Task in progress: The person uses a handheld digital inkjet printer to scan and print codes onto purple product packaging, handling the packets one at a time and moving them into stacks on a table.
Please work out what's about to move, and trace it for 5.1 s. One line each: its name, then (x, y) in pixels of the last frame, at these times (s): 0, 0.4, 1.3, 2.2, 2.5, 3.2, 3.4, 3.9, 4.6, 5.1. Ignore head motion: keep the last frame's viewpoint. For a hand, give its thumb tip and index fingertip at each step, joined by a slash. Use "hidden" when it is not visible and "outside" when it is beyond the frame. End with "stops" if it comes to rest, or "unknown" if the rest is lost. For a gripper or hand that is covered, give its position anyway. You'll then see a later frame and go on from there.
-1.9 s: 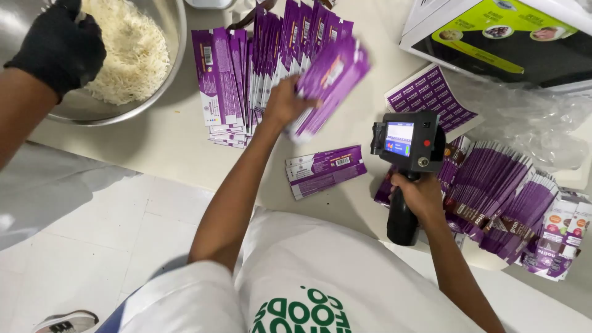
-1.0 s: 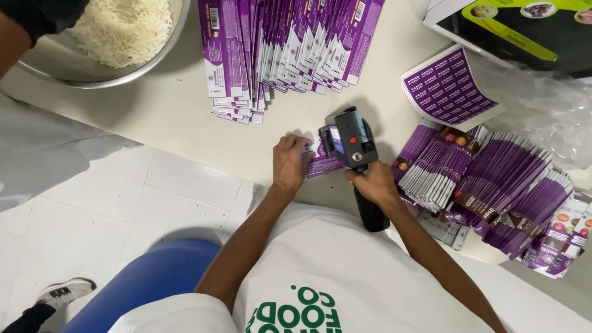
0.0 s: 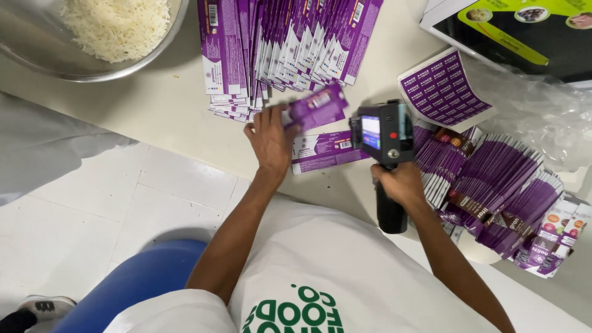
black handheld inkjet printer: (388, 151) (365, 152) (402, 144) (406, 119) (405, 101) stops
large bundle of purple packets: (313, 40) (313, 40) (313, 40) (313, 40) (313, 40) (313, 40) (328, 21) (332, 36) (254, 55) (299, 64)
purple packet: (328, 151) (324, 149) (306, 101) (315, 94) hidden hidden hidden hidden hidden hidden
purple packet: hidden hidden (336, 145) (324, 114) (323, 117) (368, 60) (355, 39) hidden hidden hidden
left hand: (296, 128)/(286, 111) (309, 152)/(306, 144) (311, 145)/(312, 135) (309, 122)/(300, 86) (309, 131)/(303, 119) (352, 36)/(315, 25) outside (345, 31)/(319, 3) (264, 40)/(248, 52) (297, 117)/(298, 49)
right hand: (368, 171)/(380, 169) (352, 172)/(365, 169) (381, 166)/(378, 167) (383, 132)/(382, 128) (384, 113)/(382, 116) (368, 65)/(371, 58) (368, 47)/(383, 44) (331, 52)/(358, 26) (242, 55)/(258, 42) (287, 112)/(297, 78)

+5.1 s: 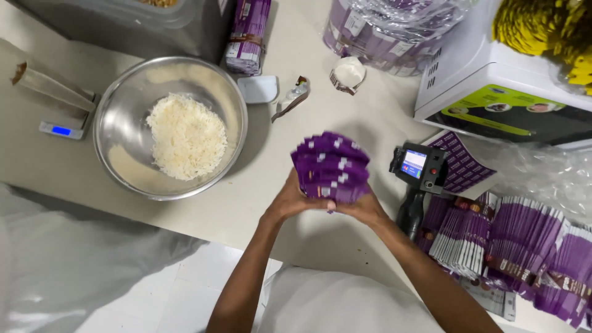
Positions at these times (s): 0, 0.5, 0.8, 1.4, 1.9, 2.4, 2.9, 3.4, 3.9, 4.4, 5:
large bundle of purple packets: (331, 168) (341, 172) (349, 178) (339, 194) (358, 168) (381, 155) (373, 145) (359, 153) (347, 130) (384, 101) (391, 101)
bundle of purple packets: (248, 35) (248, 35) (248, 35) (248, 35) (248, 35) (248, 35) (248, 35) (248, 35) (248, 35) (258, 18) outside
brown and white wrapper band: (348, 75) (348, 75) (348, 75) (348, 75) (348, 75) (348, 75) (353, 95) (343, 133) (342, 100) (401, 77) (407, 82)
brown wrapper band: (247, 41) (247, 41) (247, 41) (247, 41) (247, 41) (247, 41) (247, 41) (247, 41) (247, 41) (260, 43) (301, 25)
left hand: (339, 209)/(332, 161) (378, 214)/(378, 155) (356, 205)/(302, 148) (325, 192)/(334, 170) (362, 191)/(343, 175) (381, 130)/(365, 129) (340, 88)/(345, 95) (332, 111)/(335, 119) (346, 98)/(340, 105) (251, 32)/(238, 33) (306, 22)/(294, 12)
right hand: (326, 203)/(330, 177) (339, 195)/(349, 171) (349, 186)/(352, 170) (334, 205)/(334, 164) (359, 158)/(366, 155) (374, 136)/(386, 133) (362, 123)/(375, 115) (349, 148)/(361, 131) (351, 117)/(351, 124) (381, 96)/(407, 97) (364, 83)/(387, 76)

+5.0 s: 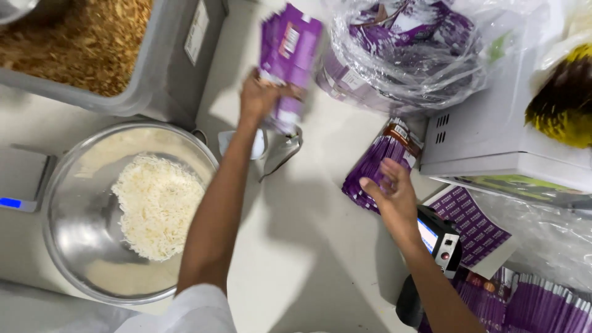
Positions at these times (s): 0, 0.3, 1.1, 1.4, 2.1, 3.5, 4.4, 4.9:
black handheld inkjet printer: (435, 252) (435, 252) (435, 252) (435, 252) (435, 252) (454, 309) (432, 305) (392, 308)
bundle of purple packets: (287, 67) (357, 194) (425, 243) (384, 266) (288, 221) (274, 228) stops
brown wrapper band: (282, 89) (348, 214) (296, 250) (237, 211) stops
purple packet: hidden hidden hidden hidden hidden hidden (355, 292) (317, 273)
left hand: (288, 88)/(274, 71) (373, 230)/(352, 190) (291, 247)/(301, 249) (274, 272)/(251, 250) (280, 238)/(265, 188) (350, 329)/(341, 299) (333, 314)/(326, 305) (345, 309)/(341, 300)
right hand: (359, 182)/(387, 162) (347, 175)/(354, 158) (436, 235)/(433, 224) (392, 256)/(394, 234) (358, 320)/(365, 293) outside outside outside

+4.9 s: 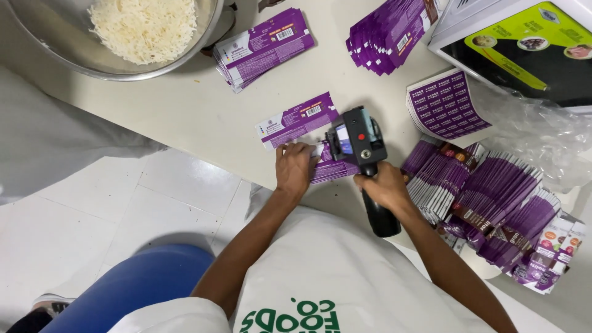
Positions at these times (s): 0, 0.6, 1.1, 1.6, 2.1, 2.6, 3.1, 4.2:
black handheld inkjet printer: (364, 154) (364, 154) (397, 143) (391, 145) (365, 156) (375, 161) (398, 157) (375, 163)
purple packet: (328, 161) (291, 121) hidden hidden hidden hidden hidden hidden
purple packet: hidden (329, 161) (313, 122) (290, 116) hidden hidden hidden hidden
purple packet: hidden hidden hidden (335, 148) (282, 102) (282, 102) (282, 102) hidden
purple packet: hidden hidden hidden hidden (330, 161) (299, 121) hidden hidden
purple packet: hidden hidden hidden hidden hidden (333, 161) (313, 123) hidden
left hand: (317, 159)/(315, 150) (318, 161)/(315, 145) (290, 134)/(282, 119) (314, 152)/(310, 147) (316, 160)/(314, 149) (323, 162)/(317, 149) (290, 136)/(285, 124) (315, 158)/(310, 150)
right hand: (355, 180)/(362, 181) (354, 183)/(361, 186) (375, 175)/(383, 180) (371, 173)/(382, 175) (354, 180)/(364, 180) (357, 185)/(365, 186) (379, 178)/(387, 183) (365, 181)/(373, 182)

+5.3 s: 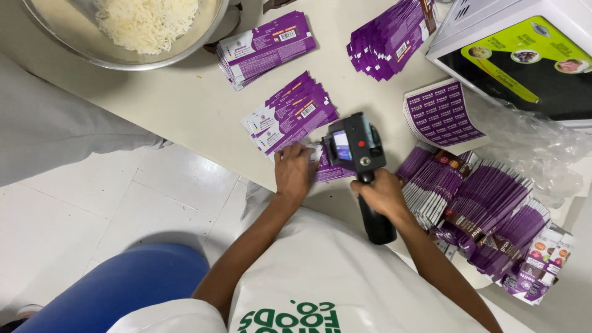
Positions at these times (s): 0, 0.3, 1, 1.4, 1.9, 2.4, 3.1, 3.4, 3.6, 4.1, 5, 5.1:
black handheld inkjet printer: (362, 161) (389, 155) (397, 155) (359, 162) (378, 158) (395, 153) (361, 160) (398, 156) (411, 157) (364, 155) (399, 153) (406, 156)
purple packet: (329, 162) (333, 152) (289, 115) hidden hidden hidden hidden hidden hidden hidden hidden hidden
purple packet: hidden hidden (332, 149) (281, 106) (281, 106) (281, 106) (281, 106) hidden hidden hidden hidden hidden
purple packet: hidden hidden hidden hidden hidden hidden hidden (338, 156) (333, 150) (299, 120) hidden hidden
purple packet: hidden hidden hidden hidden hidden hidden hidden hidden hidden hidden (337, 156) (326, 138)
left hand: (317, 164)/(313, 153) (312, 157)/(308, 151) (308, 147)/(304, 146) (315, 164)/(312, 153) (305, 152)/(301, 141) (317, 162)/(312, 154) (315, 163)/(312, 154) (311, 162)/(310, 155) (308, 156)/(303, 152) (315, 158)/(316, 148) (314, 158)/(311, 153) (300, 147)/(298, 145)
right hand: (352, 187)/(358, 189) (368, 181)/(380, 184) (376, 181)/(390, 183) (349, 190)/(358, 192) (367, 186)/(374, 186) (378, 181)/(389, 179) (352, 189)/(359, 189) (382, 183)/(390, 182) (387, 182)/(400, 183) (355, 181)/(363, 182) (381, 181)/(391, 180) (385, 182)/(398, 180)

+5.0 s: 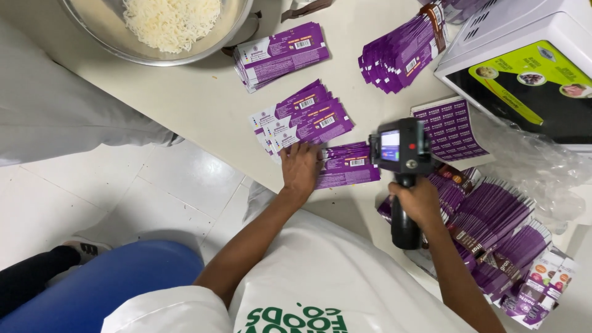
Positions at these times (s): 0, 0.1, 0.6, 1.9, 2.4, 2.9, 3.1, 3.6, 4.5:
black handheld inkjet printer: (403, 164) (410, 167) (375, 163) (373, 164) (364, 168) (395, 164) (365, 167) (408, 162) (391, 164)
purple packet: (342, 164) (333, 145) (299, 120) hidden hidden hidden hidden hidden hidden
purple packet: hidden hidden hidden hidden (331, 166) (317, 129) (309, 129) (309, 129) hidden
left hand: (319, 164)/(317, 158) (306, 152)/(305, 149) (320, 163)/(318, 158) (321, 163)/(319, 153) (323, 168)/(320, 159) (298, 136)/(294, 129) (320, 167)/(318, 156) (318, 162)/(315, 158) (321, 167)/(320, 158)
right hand: (384, 189)/(394, 190) (388, 191)/(401, 191) (366, 189)/(374, 187) (362, 191)/(370, 189) (355, 195)/(363, 193) (378, 190)/(388, 191) (354, 192)/(363, 191) (389, 190)/(400, 188) (376, 191)/(384, 190)

